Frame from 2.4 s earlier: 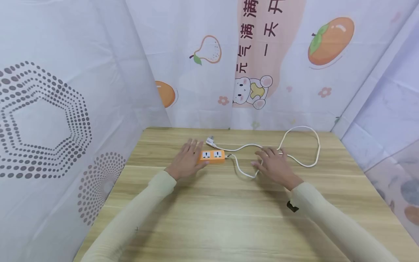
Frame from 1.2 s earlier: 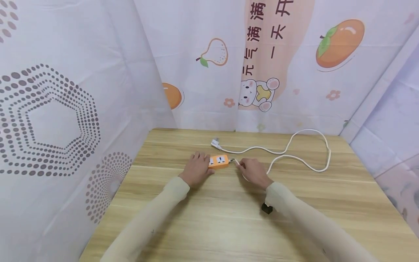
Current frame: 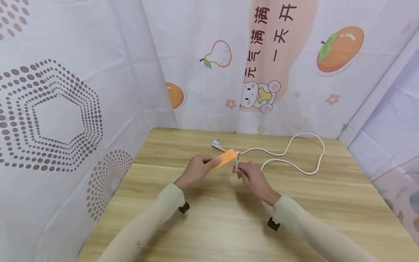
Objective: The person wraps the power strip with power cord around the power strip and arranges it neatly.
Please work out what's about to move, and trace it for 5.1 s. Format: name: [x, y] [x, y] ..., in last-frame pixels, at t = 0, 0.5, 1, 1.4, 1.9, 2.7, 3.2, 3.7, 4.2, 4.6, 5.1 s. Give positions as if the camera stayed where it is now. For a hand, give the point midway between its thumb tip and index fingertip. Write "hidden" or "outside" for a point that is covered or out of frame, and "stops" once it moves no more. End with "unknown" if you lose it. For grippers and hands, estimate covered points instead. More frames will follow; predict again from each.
orange power strip with white cord: [220, 160] [222, 182] [225, 181] [222, 172] [223, 159] [231, 196] [227, 190] [225, 175] [221, 163] [222, 160] [214, 152]
left hand: [219, 164] [218, 188] [224, 185] [229, 168] [224, 156] [235, 194] [232, 189] [227, 177] [220, 163] [218, 159] [213, 149]
right hand: [234, 175] [238, 184] [235, 176] [233, 168] [238, 167] [239, 185] [240, 180] [238, 173] [236, 177] [241, 180] [241, 188]

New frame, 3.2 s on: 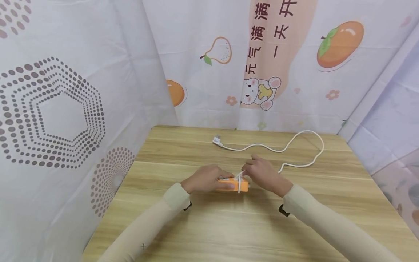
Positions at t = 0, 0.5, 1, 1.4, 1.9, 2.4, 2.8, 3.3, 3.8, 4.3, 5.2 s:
orange power strip with white cord: [229, 186] [227, 171] [223, 159] [223, 156] [215, 148] [229, 179] [231, 186] [228, 164] [223, 158] [221, 158] [238, 188]
left hand: [234, 185] [228, 173] [222, 159] [220, 155] [215, 146] [231, 181] [228, 189] [225, 164] [221, 159] [220, 154] [232, 192]
right hand: [242, 175] [240, 169] [238, 172] [243, 175] [243, 184] [256, 167] [246, 162] [240, 166] [239, 171] [246, 172] [247, 177]

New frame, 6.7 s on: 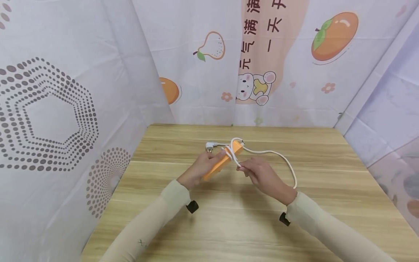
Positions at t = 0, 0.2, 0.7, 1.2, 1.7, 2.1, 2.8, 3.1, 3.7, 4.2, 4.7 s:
orange power strip with white cord: [223, 159] [224, 162] [229, 177] [233, 185] [231, 179] [227, 171] [221, 148] [224, 150] [226, 159] [242, 193] [239, 190]
left hand: [223, 160] [224, 160] [233, 182] [227, 192] [228, 188] [224, 180] [217, 154] [214, 153] [222, 154] [240, 190] [231, 196]
right hand: [237, 172] [238, 172] [245, 177] [244, 172] [236, 168] [235, 169] [242, 172] [237, 172] [240, 172] [242, 181] [243, 177]

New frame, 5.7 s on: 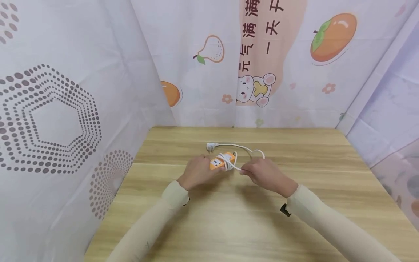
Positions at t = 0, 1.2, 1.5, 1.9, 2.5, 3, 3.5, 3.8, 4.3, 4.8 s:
orange power strip with white cord: [221, 162] [220, 158] [220, 157] [217, 152] [223, 157] [238, 190] [243, 186] [235, 175] [233, 161] [232, 156]
left hand: [217, 170] [215, 162] [221, 157] [215, 156] [221, 162] [235, 195] [235, 193] [229, 184] [225, 172] [224, 166]

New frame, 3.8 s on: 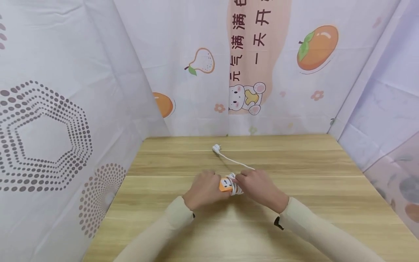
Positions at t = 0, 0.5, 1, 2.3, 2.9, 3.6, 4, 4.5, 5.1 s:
orange power strip with white cord: [228, 184] [225, 170] [224, 165] [227, 167] [229, 168] [235, 200] [234, 193] [228, 177] [229, 170]
left hand: [222, 193] [217, 181] [216, 175] [226, 173] [228, 176] [226, 207] [227, 204] [222, 189] [224, 183]

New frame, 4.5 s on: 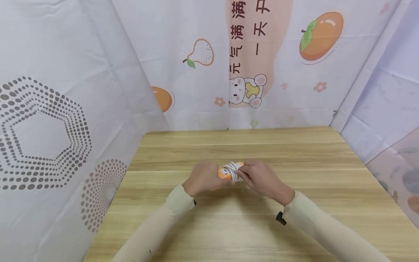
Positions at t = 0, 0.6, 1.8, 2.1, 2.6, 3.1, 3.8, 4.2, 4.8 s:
orange power strip with white cord: [228, 172] [229, 165] [228, 165] [228, 167] [236, 188] [242, 206] [236, 188] [227, 180] [230, 182]
left hand: [223, 184] [224, 178] [226, 172] [225, 168] [229, 194] [232, 213] [234, 193] [224, 185] [226, 188]
right hand: [238, 177] [235, 178] [236, 180] [234, 182] [233, 186] [237, 190] [241, 178] [231, 183] [243, 176]

